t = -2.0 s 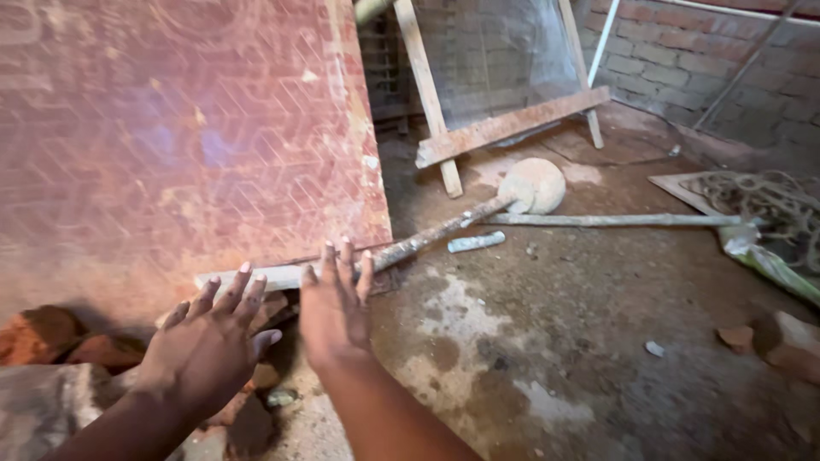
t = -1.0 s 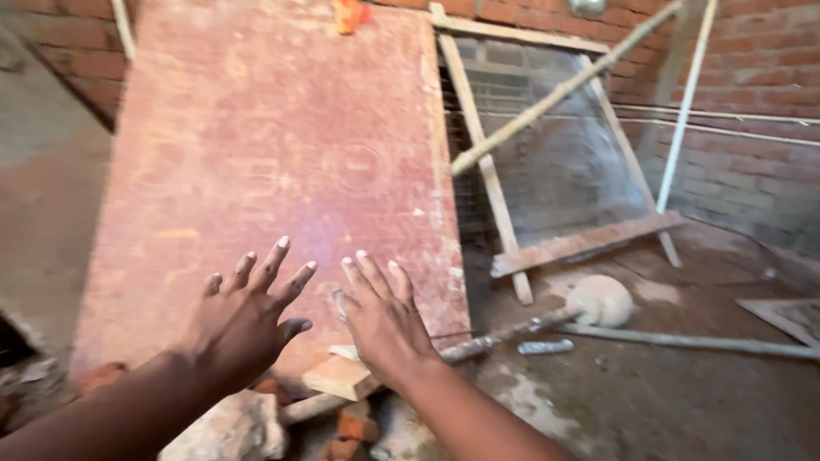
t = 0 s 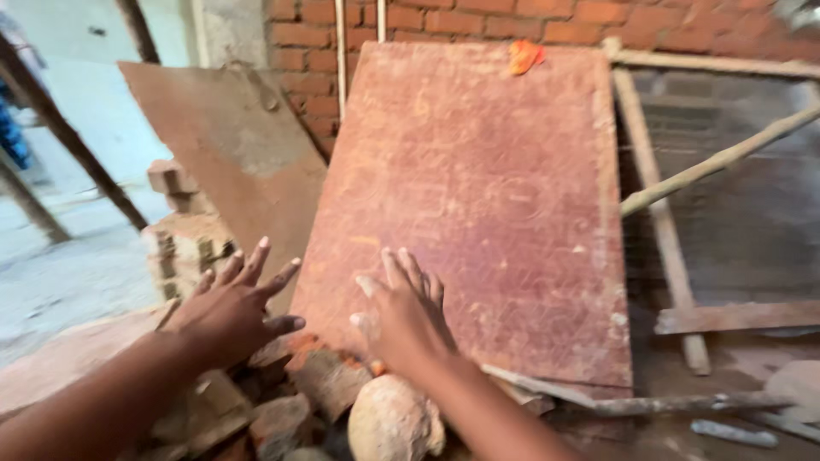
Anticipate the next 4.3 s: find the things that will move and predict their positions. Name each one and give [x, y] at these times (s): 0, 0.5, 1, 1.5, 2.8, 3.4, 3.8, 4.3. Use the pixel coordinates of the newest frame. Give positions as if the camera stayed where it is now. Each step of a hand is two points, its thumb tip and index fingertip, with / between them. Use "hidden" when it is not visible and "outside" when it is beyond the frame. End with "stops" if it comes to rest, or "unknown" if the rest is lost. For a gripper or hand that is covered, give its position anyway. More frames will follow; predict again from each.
reddish-brown plywood offcut: [79, 355] [79, 355] [79, 355] [79, 355] outside outside outside outside
left hand: [303, 323]/[296, 263] [204, 342]/[202, 276] [109, 341]/[102, 282] outside outside outside outside outside
right hand: [356, 321]/[364, 281] [267, 328]/[271, 289] [167, 334]/[173, 312] outside/[19, 336] outside/[21, 362] [23, 348]/[28, 361] [34, 345]/[31, 354] [23, 361]/[24, 390]

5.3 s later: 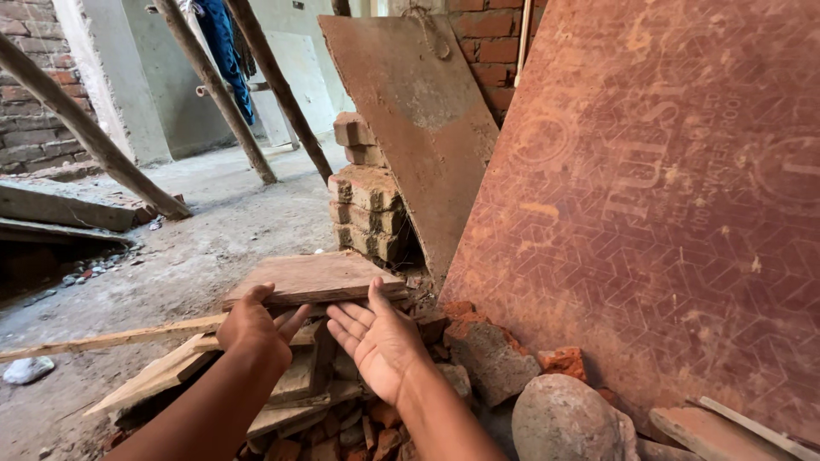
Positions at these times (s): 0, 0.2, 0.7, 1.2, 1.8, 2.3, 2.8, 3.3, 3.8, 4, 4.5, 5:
reddish-brown plywood offcut: [318, 277] [324, 275] [356, 270] [403, 265] [476, 290] [529, 305] [541, 295] [553, 309] [546, 317] [544, 318] [541, 338] [540, 339]
left hand: [273, 285]/[270, 296] [281, 280]/[277, 290] [309, 273]/[313, 278] [355, 254]/[355, 263] [425, 260]/[416, 280] [478, 265]/[474, 278] [494, 235]/[481, 259] [517, 233]/[501, 257] [522, 252]/[486, 275] [533, 266]/[467, 220] [507, 311]/[533, 290] [506, 308]/[536, 281]
right hand: [380, 279]/[364, 301] [399, 276]/[376, 297] [408, 277]/[403, 286] [455, 262]/[456, 265] [540, 258]/[536, 266] [597, 271]/[594, 276] [624, 248]/[601, 275] [563, 288]/[603, 258] [587, 316]/[591, 300] [575, 318]/[593, 298] [597, 344]/[590, 336] [609, 329]/[582, 325]

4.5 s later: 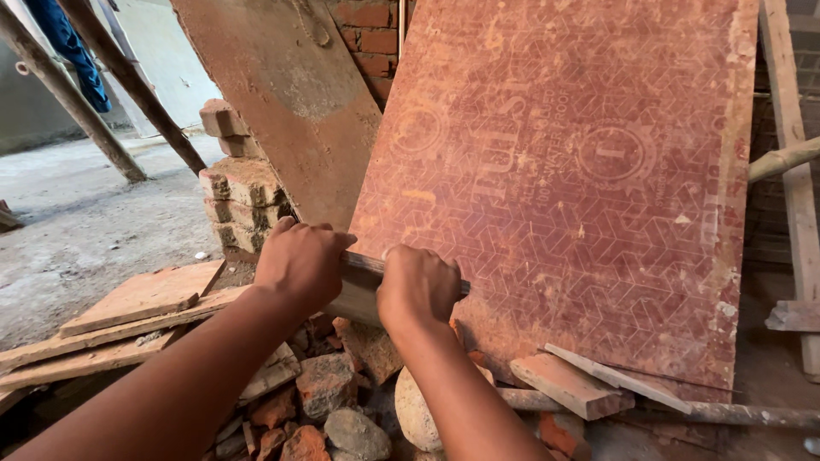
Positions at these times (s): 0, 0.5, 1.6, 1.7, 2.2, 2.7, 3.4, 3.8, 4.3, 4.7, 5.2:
reddish-brown plywood offcut: [359, 288] [359, 290] [422, 292] [434, 295] [483, 310] [558, 328] [599, 333] [632, 336] [662, 331] [687, 337] [724, 354]
left hand: [326, 268]/[352, 248] [326, 266]/[354, 241] [382, 269]/[419, 251] [391, 278]/[429, 254] [451, 295]/[480, 274] [512, 306]/[552, 286] [552, 346]/[590, 294] [578, 342]/[627, 296] [650, 304]/[653, 295] [653, 317]/[650, 313] [742, 372]/[718, 353]
right hand: [401, 287]/[396, 282] [410, 274]/[392, 274] [451, 307]/[451, 285] [478, 296]/[466, 285] [543, 307]/[506, 296] [615, 325]/[584, 301] [633, 345]/[622, 303] [677, 341]/[658, 308] [718, 322]/[700, 301] [703, 322]/[723, 305] [690, 340]/[698, 344]

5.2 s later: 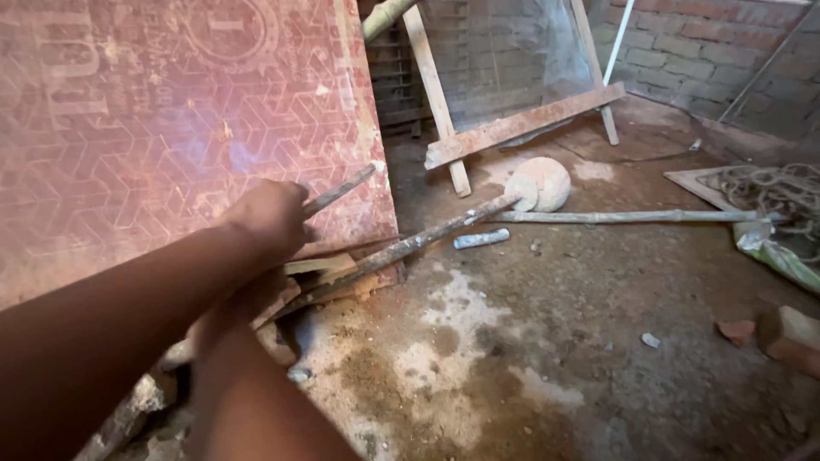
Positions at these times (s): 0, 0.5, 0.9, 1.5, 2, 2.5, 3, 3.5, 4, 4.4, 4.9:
reddish-brown plywood offcut: [301, 220] [290, 249] [274, 235] [257, 284] [256, 278] [248, 278] [265, 273] stops
left hand: [318, 231]/[302, 221] [201, 291]/[210, 253] [195, 286]/[238, 236] [196, 301]/[233, 264] [229, 299]/[221, 311] [216, 321]/[228, 281] [168, 309]/[194, 239] [42, 319]/[97, 214] outside outside unknown
right hand: [259, 219]/[279, 219] [317, 240]/[340, 258] [360, 229]/[356, 237] [345, 258]/[339, 271] [279, 268]/[307, 256] [263, 262]/[288, 247] [237, 238]/[255, 227] [209, 210]/[238, 203] [20, 204]/[90, 187] outside unknown

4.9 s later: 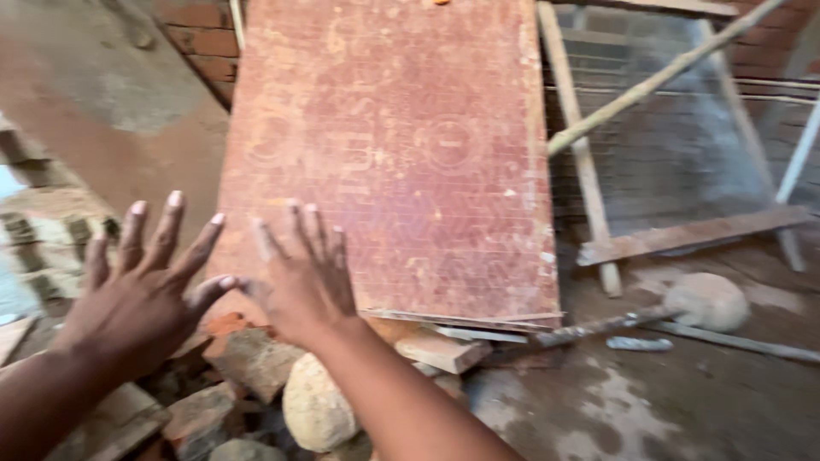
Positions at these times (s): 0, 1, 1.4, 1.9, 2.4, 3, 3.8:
left hand: [231, 284]/[223, 211] outside outside outside outside outside outside
right hand: [232, 279]/[262, 218] [15, 316]/[48, 277] outside outside outside outside outside

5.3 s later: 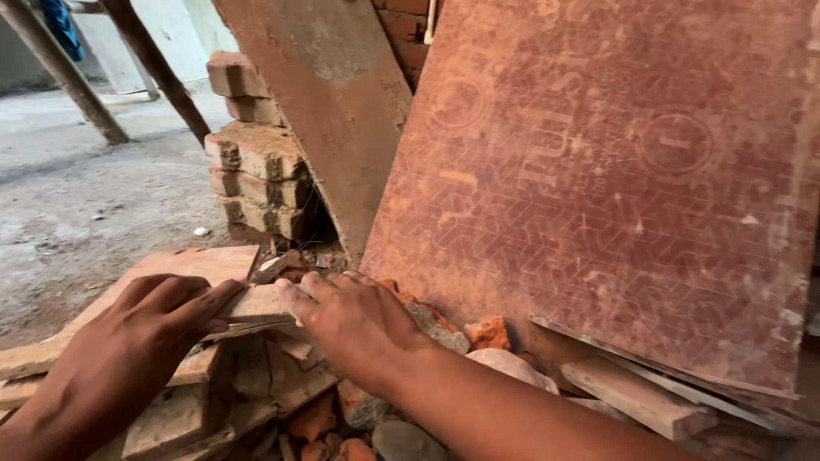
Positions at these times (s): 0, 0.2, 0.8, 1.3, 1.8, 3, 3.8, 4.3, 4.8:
short pale wooden strip: [256, 302] [296, 303] [422, 309] [545, 332] [675, 351] outside [814, 424] [797, 431] [795, 436]
left hand: [195, 340]/[234, 284] [224, 335]/[269, 278] [327, 331]/[375, 278] [439, 337]/[473, 288] [536, 335]/[585, 294] [748, 366]/[761, 336] [719, 404]/[696, 358] [722, 412]/[692, 351] [701, 407]/[679, 370]
right hand: [330, 315]/[285, 283] [365, 317]/[321, 280] [474, 338]/[435, 286] [562, 341]/[556, 307] [693, 405]/[648, 327] outside outside outside outside

